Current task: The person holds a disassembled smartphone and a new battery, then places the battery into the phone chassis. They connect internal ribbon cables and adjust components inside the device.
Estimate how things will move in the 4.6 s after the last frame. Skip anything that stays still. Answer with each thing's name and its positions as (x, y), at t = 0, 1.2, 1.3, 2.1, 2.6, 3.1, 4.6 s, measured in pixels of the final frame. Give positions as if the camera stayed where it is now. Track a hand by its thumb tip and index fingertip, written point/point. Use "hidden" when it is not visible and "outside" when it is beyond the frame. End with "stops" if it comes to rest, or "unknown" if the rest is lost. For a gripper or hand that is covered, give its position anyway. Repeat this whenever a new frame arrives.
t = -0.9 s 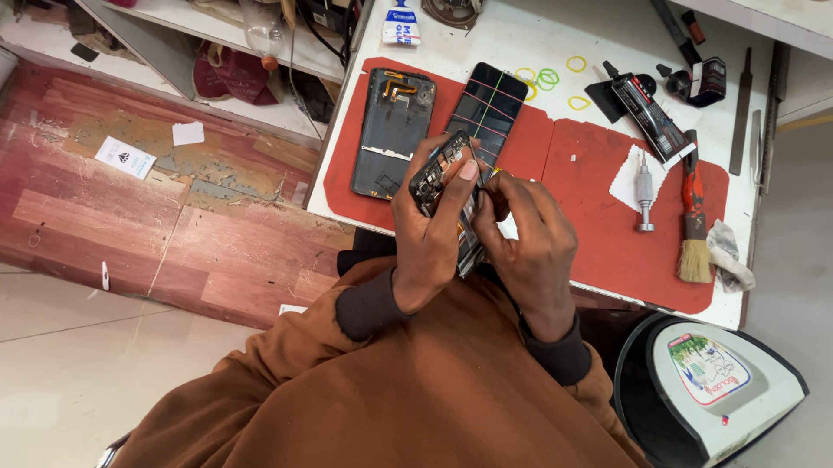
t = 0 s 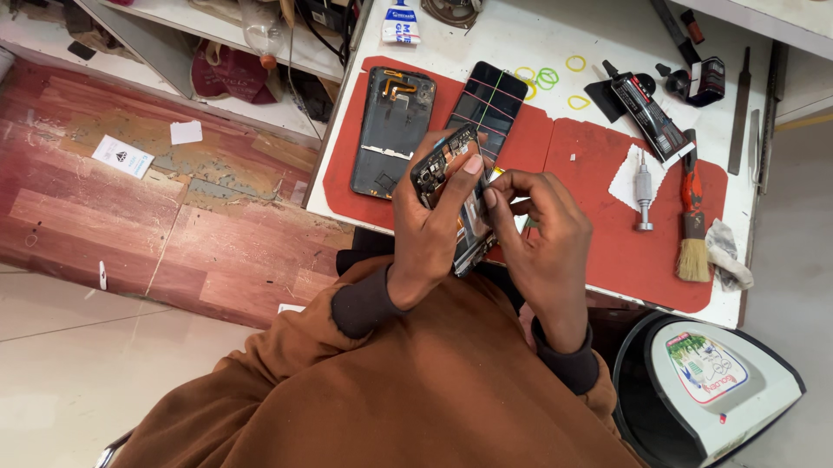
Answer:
disassembled smartphone chassis: (458, 202) (459, 206) (453, 200) (442, 186) (494, 202) (521, 221) (483, 232)
left hand: (472, 160)/(478, 144) (466, 157)/(474, 140) (456, 149)/(463, 127) (434, 133)/(444, 108) (411, 121)/(446, 104) (506, 202)/(534, 191) (499, 203)/(509, 182)
right hand: (492, 192)/(499, 182) (529, 185)/(529, 175) (549, 181)/(553, 167) (501, 208)/(500, 199) (572, 188)/(551, 211) (590, 198)/(581, 212) (534, 217)/(540, 228)

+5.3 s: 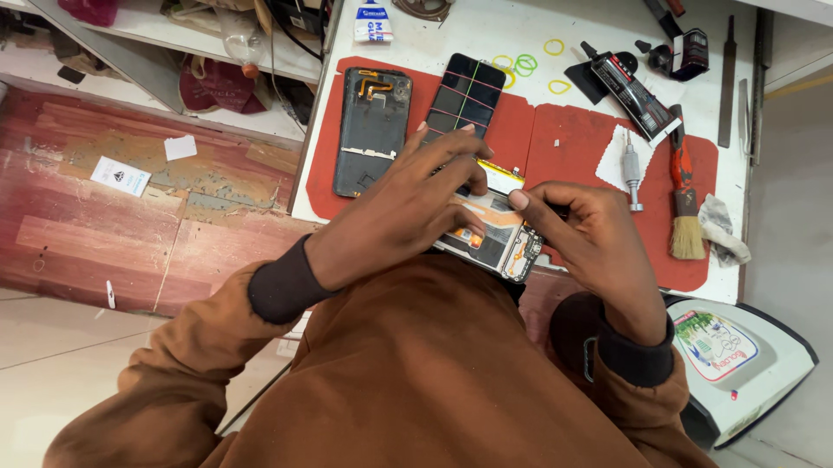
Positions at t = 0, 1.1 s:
disassembled smartphone chassis: (466, 222) (501, 206)
left hand: (470, 213)/(474, 187) (518, 191)/(507, 174)
right hand: (520, 196)/(515, 221) (557, 188)/(548, 203)

